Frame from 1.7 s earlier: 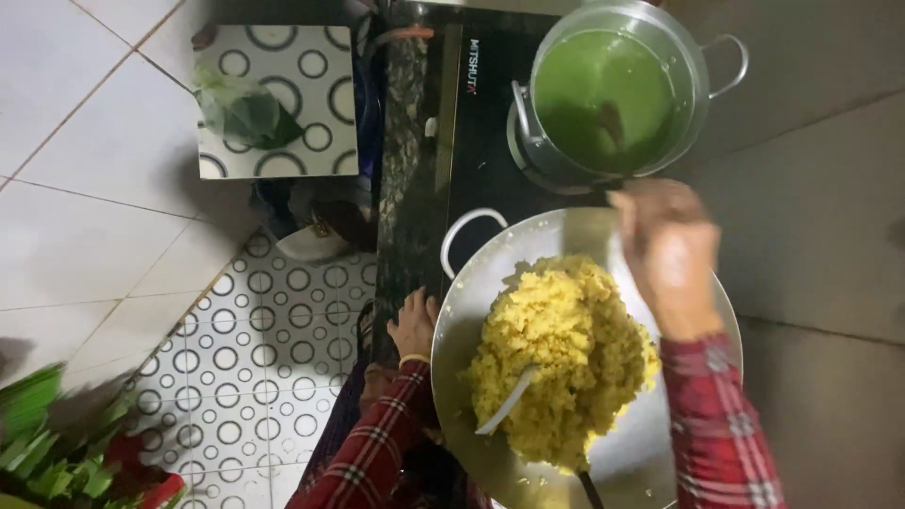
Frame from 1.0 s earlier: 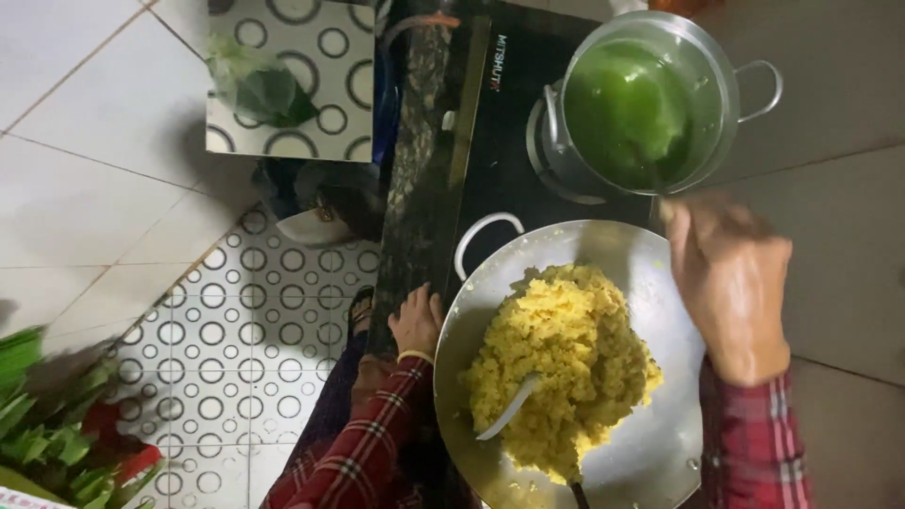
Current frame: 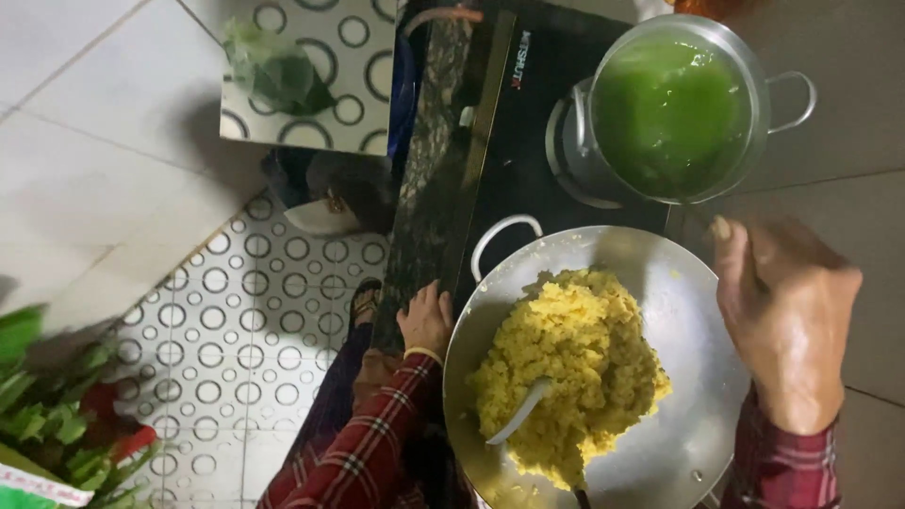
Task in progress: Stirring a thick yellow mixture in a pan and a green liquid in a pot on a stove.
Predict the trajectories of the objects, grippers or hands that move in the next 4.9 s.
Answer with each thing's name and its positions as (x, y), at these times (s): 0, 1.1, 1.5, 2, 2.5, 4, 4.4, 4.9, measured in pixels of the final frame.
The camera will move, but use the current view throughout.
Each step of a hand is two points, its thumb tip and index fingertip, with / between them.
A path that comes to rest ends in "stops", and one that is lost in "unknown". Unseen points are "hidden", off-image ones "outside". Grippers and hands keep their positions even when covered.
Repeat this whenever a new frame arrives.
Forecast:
brown wooden spoon: (693, 201) (682, 192) (681, 198) (677, 191) (685, 177) (669, 197) (668, 207) (674, 207)
right hand: (726, 216)/(746, 273) (694, 222)/(710, 266) (691, 229)/(708, 273) (691, 211)/(698, 259) (698, 212)/(708, 251) (683, 226)/(692, 264) (679, 235)/(691, 278) (680, 234)/(691, 269)

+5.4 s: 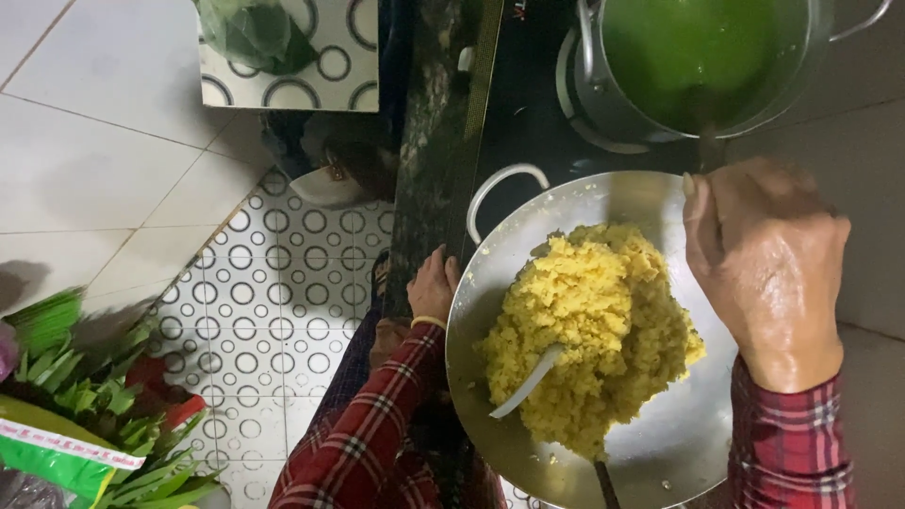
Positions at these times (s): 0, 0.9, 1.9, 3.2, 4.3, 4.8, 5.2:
brown wooden spoon: (706, 133) (704, 137) (690, 134) (682, 124) (691, 143) (697, 125) (678, 135)
right hand: (708, 175)/(724, 224) (698, 185)/(718, 229) (686, 181)/(695, 226) (684, 184)/(690, 188) (699, 188)/(700, 198) (709, 166)/(709, 184) (699, 168)/(697, 186)

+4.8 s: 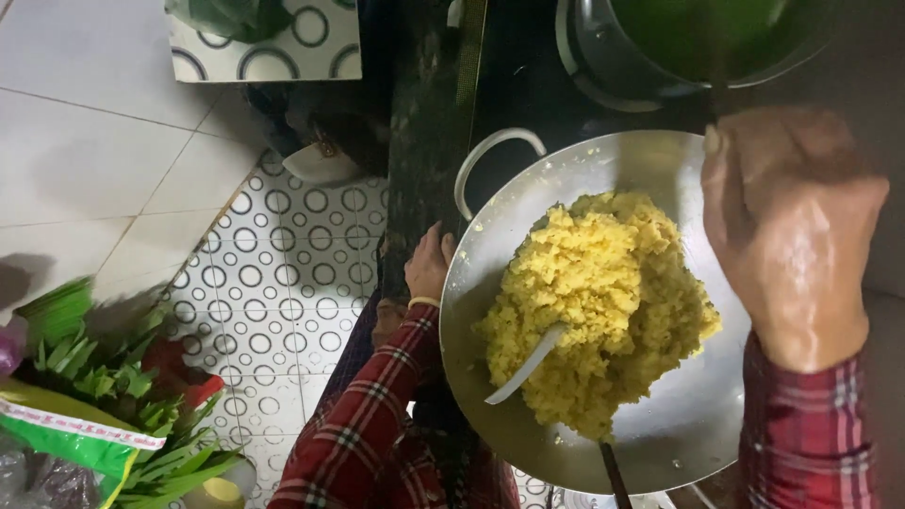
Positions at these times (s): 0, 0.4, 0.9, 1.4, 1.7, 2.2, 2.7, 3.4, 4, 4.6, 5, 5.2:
brown wooden spoon: (717, 73) (693, 87) (751, 60) (749, 100) (755, 53) (715, 109) (667, 79) (723, 90) (751, 52) (712, 92) (725, 86) (718, 63)
right hand: (730, 122)/(730, 143) (717, 125)/(715, 146) (753, 109)/(747, 145) (775, 121)/(765, 145) (780, 117)/(767, 137) (741, 164)/(730, 173) (696, 140)/(694, 156) (736, 141)/(732, 175) (754, 129)/(752, 150) (748, 146)/(721, 185) (735, 141)/(729, 192) (734, 121)/(731, 140)

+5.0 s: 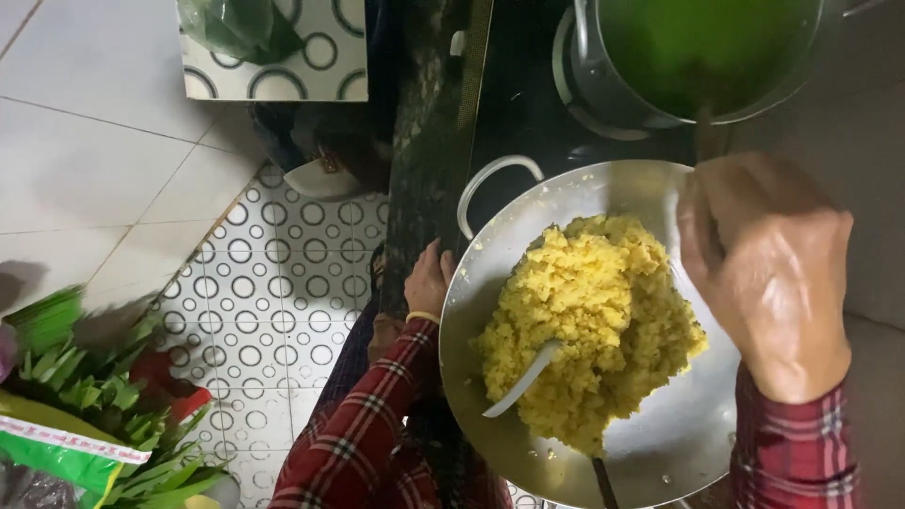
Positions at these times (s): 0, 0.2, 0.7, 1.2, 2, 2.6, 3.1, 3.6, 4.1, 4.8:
brown wooden spoon: (704, 122) (697, 100) (708, 116) (708, 115) (705, 127) (694, 98) (736, 98) (728, 138) (671, 123) (671, 123)
dark-handled spatula: (602, 476) (602, 476) (602, 476) (602, 476) (602, 476) (602, 476) (602, 476) (602, 476) (602, 476) (590, 448)
left hand: (447, 254)/(439, 240) (446, 254)/(439, 240) (446, 254)/(439, 241) (446, 254)/(439, 240) (446, 254)/(438, 239) (446, 253)/(438, 238) (448, 253)/(439, 239) (448, 257)/(440, 241) (443, 258)/(435, 242) (399, 347)/(410, 307)
right hand: (714, 171)/(709, 218) (712, 154)/(710, 170) (720, 184)/(720, 238) (712, 186)/(711, 237) (696, 171)/(711, 247) (717, 151)/(713, 158) (751, 153)/(744, 166) (760, 179)/(737, 190) (642, 359)/(694, 305) (584, 470)/(604, 474)

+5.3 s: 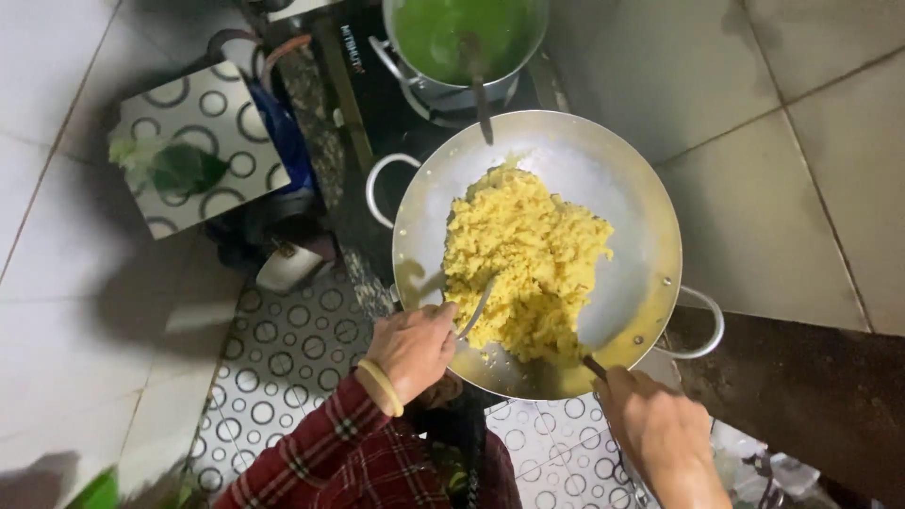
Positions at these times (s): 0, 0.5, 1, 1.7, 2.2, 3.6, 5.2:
white plastic rice paddle: (478, 307) (471, 258) (462, 265) (430, 225) (493, 224) (484, 196) (456, 215)
dark-handled spatula: (591, 365) (540, 299) hidden hidden (546, 283) (531, 295) (521, 284)
left hand: (451, 334)/(453, 315) (432, 296)/(445, 279) (433, 289)/(439, 280) (380, 244)/(388, 239) (466, 249)/(472, 236) (457, 204)/(457, 204) (427, 220)/(425, 218)
right hand: (610, 394)/(627, 404) (547, 323)/(545, 327) (558, 294)/(556, 302) (555, 280)/(559, 294) (560, 281)/(568, 296) (546, 306)/(538, 325) (527, 295)/(519, 318)

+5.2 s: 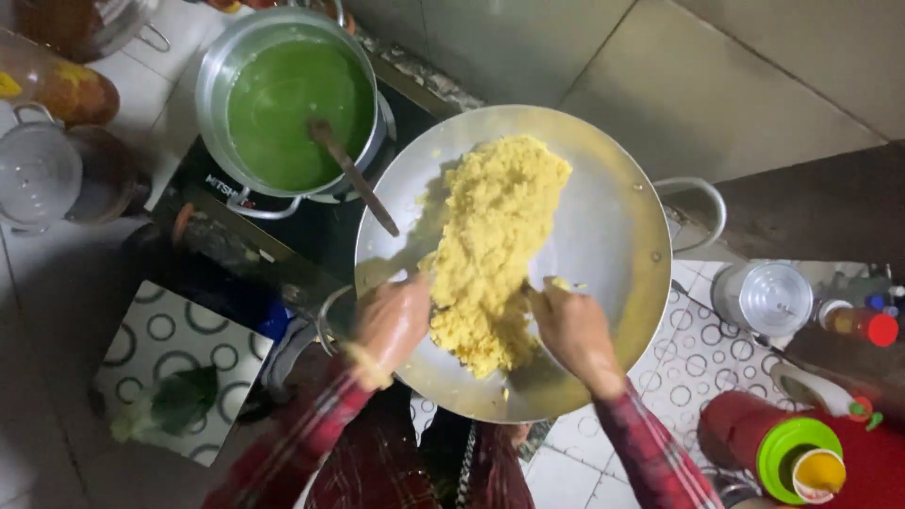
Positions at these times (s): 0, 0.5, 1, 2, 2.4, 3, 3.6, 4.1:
white plastic rice paddle: (431, 276) (473, 264) (476, 299) (484, 267) (426, 307) (406, 331) (465, 266) (432, 302)
dark-handled spatula: (533, 293) (592, 312) (541, 303) (553, 292) (564, 336) (573, 366) (603, 299) (596, 321)
left hand: (410, 301)/(407, 299) (456, 295)/(448, 299) (444, 341)/(433, 341) (474, 305)/(481, 293) (385, 330)/(379, 343) (322, 359)/(334, 358) (441, 310)/(441, 301) (404, 338)/(409, 335)
right hand: (545, 297)/(552, 320) (617, 334)/(631, 356) (557, 319)/(573, 344) (566, 304)/(570, 313) (621, 359)/(638, 369) (594, 381)/(590, 386) (611, 315)/(628, 338) (617, 343)/(628, 349)

